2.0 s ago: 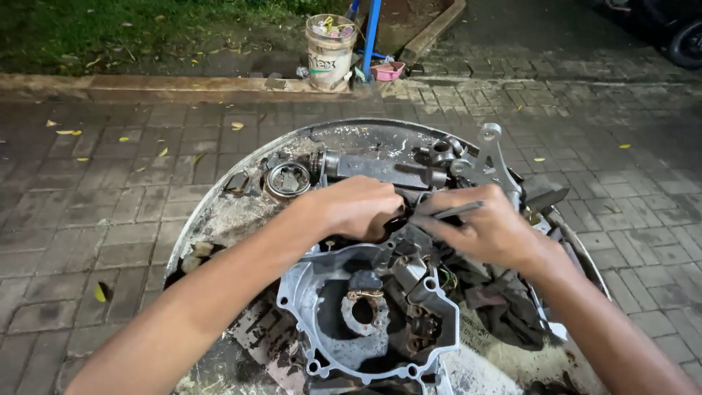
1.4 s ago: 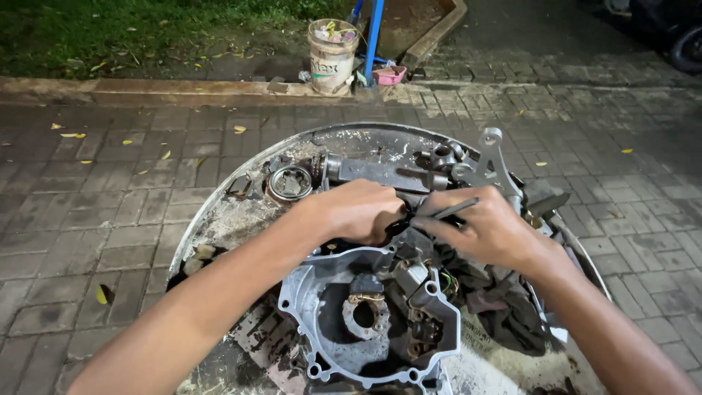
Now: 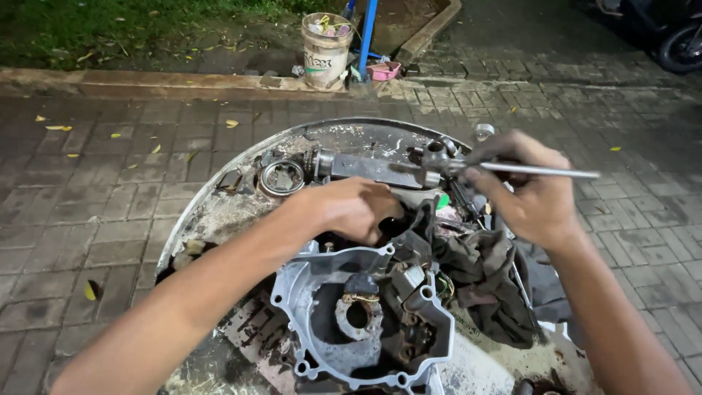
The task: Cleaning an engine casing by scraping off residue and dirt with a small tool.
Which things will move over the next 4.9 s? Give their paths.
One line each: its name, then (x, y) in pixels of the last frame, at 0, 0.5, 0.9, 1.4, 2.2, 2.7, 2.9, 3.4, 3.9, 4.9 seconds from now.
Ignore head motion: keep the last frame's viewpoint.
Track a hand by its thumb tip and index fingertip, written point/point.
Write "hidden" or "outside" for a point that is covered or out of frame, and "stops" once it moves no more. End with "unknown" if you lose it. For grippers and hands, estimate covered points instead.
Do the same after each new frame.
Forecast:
silver engine casing: (362, 308) (353, 307) (353, 304) (358, 302) (317, 287) (313, 289) (313, 289) (313, 289) (315, 288) (319, 289)
thin metal scraper: (499, 168) (491, 211) (498, 178) (468, 164) (445, 195) (460, 194) (460, 194) (455, 207) (434, 210) (490, 211)
left hand: (369, 243)/(358, 231) (357, 229)/(363, 224) (351, 229)/(357, 226) (401, 259)/(371, 236) (335, 250)/(365, 225) (343, 268)/(340, 223) (340, 266)/(344, 226) (336, 256)/(348, 228) (348, 263)/(352, 221) (360, 270)/(394, 208)
right hand: (469, 171)/(472, 161) (454, 202)/(457, 209) (461, 188)/(462, 184) (453, 160)/(452, 168) (434, 202)/(457, 226) (446, 194)/(444, 200) (442, 194)/(440, 203) (439, 203)/(443, 209) (432, 213)/(435, 215) (455, 226)/(456, 223)

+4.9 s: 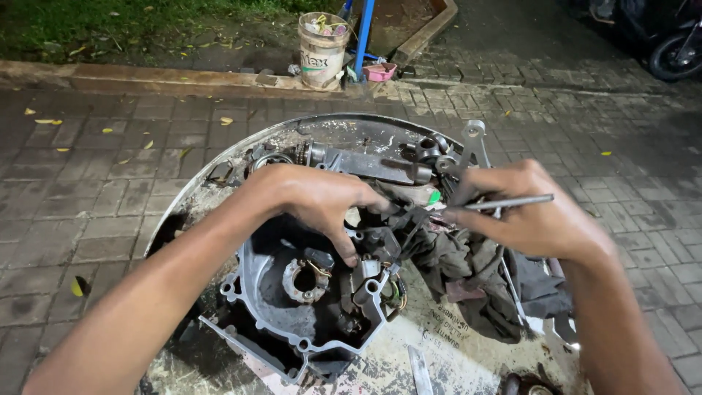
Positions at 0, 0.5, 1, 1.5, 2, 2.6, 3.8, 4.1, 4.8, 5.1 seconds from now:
thin metal scraper: (483, 205) (475, 186) (435, 201) (436, 201) (448, 201) (451, 213) (469, 199) (494, 191) (425, 201) (435, 207)
left hand: (352, 264)/(387, 203) (357, 269)/(369, 221) (345, 265)/(359, 224) (349, 260)/(357, 221) (353, 263)/(371, 227) (353, 260)/(378, 226) (353, 259)/(375, 224) (352, 260)/(373, 223) (348, 280)/(347, 228) (351, 268)/(358, 229)
right hand: (447, 221)/(449, 217) (446, 200)/(447, 190) (422, 211)/(429, 209) (423, 210)/(422, 197) (438, 210)/(437, 200) (428, 218)/(434, 215) (440, 200)/(440, 203) (473, 187)/(472, 195) (420, 211)/(418, 207) (421, 217)/(423, 215)

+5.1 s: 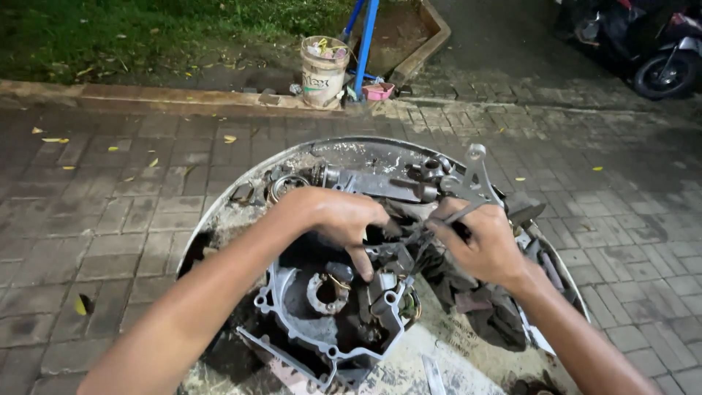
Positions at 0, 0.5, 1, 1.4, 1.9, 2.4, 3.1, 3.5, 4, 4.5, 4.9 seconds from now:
silver engine casing: (332, 296) (336, 295) (335, 296) (334, 296) (334, 295) (333, 294) (320, 277) (310, 270) (318, 265) stops
thin metal scraper: (444, 222) (469, 220) (451, 225) (460, 221) (471, 212) (481, 214) (497, 218) (468, 235) (460, 231) (452, 222) (468, 226)
left hand: (368, 279)/(372, 242) (370, 274)/(382, 239) (370, 272)/(381, 239) (368, 274)/(380, 239) (368, 276)/(380, 241) (365, 267)/(378, 234) (345, 253)/(373, 251) (308, 235)/(375, 252) (339, 246)/(373, 245) stops
right hand: (431, 231)/(432, 229) (448, 220)/(447, 225) (431, 227)/(434, 228) (438, 221)/(440, 226) (448, 211)/(447, 215) (460, 215)/(464, 207) (514, 195)/(508, 199) (480, 222)/(467, 224) (457, 231)/(461, 230) (443, 228)/(444, 227) (456, 227)/(452, 233)

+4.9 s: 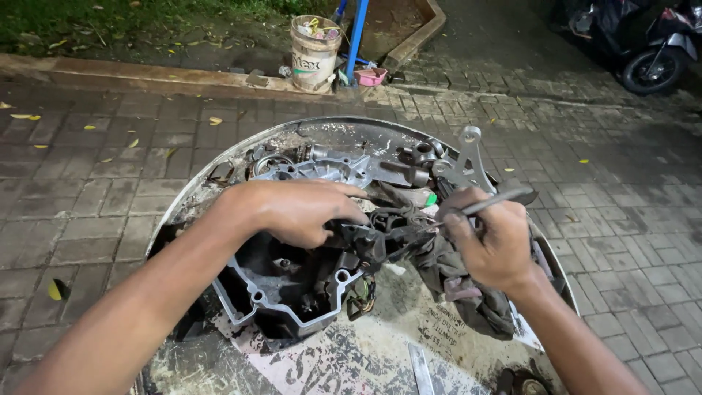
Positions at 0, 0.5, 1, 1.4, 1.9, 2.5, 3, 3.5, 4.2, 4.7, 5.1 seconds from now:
thin metal scraper: (461, 214) (424, 216) (454, 232) (464, 250) (460, 282) (446, 279) (448, 276) (458, 269) (455, 246) (441, 221) (442, 225)
left hand: (320, 236)/(363, 226) (325, 244)/(358, 229) (333, 243)/(364, 229) (336, 249)/(368, 226) (337, 250)/(370, 227) (338, 250)/(370, 226) (336, 248)/(369, 225) (338, 251)/(370, 227) (339, 251)/(370, 227) (326, 239)/(362, 227) (329, 238)/(365, 229)
right hand: (448, 216)/(443, 222) (416, 231)/(417, 229) (437, 242)/(436, 237) (446, 257)/(441, 250) (455, 292)/(441, 267) (477, 333)/(446, 270) (480, 343)/(441, 266) (460, 288)/(458, 281) (449, 254)/(443, 247) (444, 224)/(442, 224) (447, 228)/(447, 223)

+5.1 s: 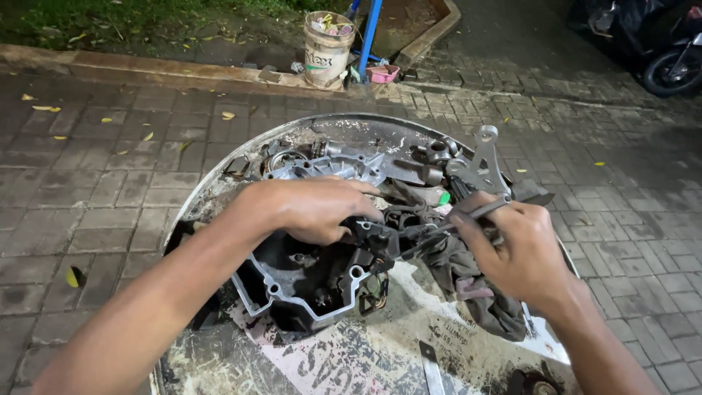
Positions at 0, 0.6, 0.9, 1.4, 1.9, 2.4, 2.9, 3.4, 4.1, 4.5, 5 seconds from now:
thin metal scraper: (454, 224) (469, 222) (463, 225) (464, 221) (453, 218) (469, 216) (472, 216) (465, 218) (457, 220) (461, 221) (447, 225)
right hand: (460, 227)/(460, 222) (470, 226)/(468, 225) (458, 228)/(458, 229) (459, 221)/(461, 219) (447, 218)/(452, 219) (462, 212)/(463, 216) (466, 214)/(470, 215) (459, 215)/(460, 216) (453, 210)/(455, 215) (446, 216)/(447, 220) (445, 221)/(450, 226)

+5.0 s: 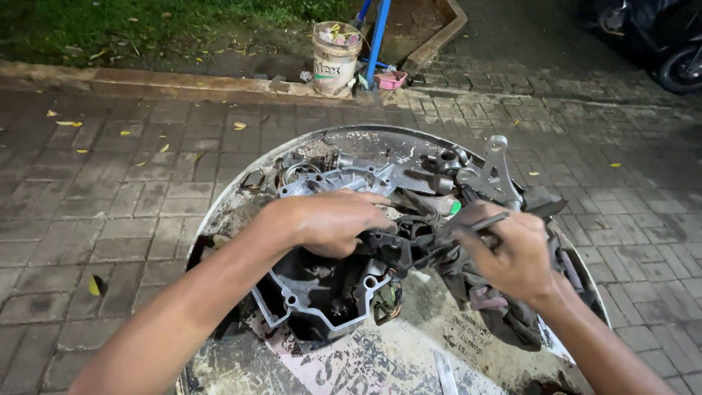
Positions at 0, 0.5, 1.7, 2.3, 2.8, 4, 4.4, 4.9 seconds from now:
thin metal scraper: (458, 235) (473, 231) (481, 239) (460, 238) (481, 232) (471, 232) (460, 224) (451, 234)
right hand: (456, 230)/(462, 235) (460, 227)/(464, 229) (476, 231)/(475, 239) (458, 231)/(463, 236) (474, 228)/(476, 234) (451, 231)/(452, 217) (455, 218)/(455, 206) (444, 234)/(442, 222)

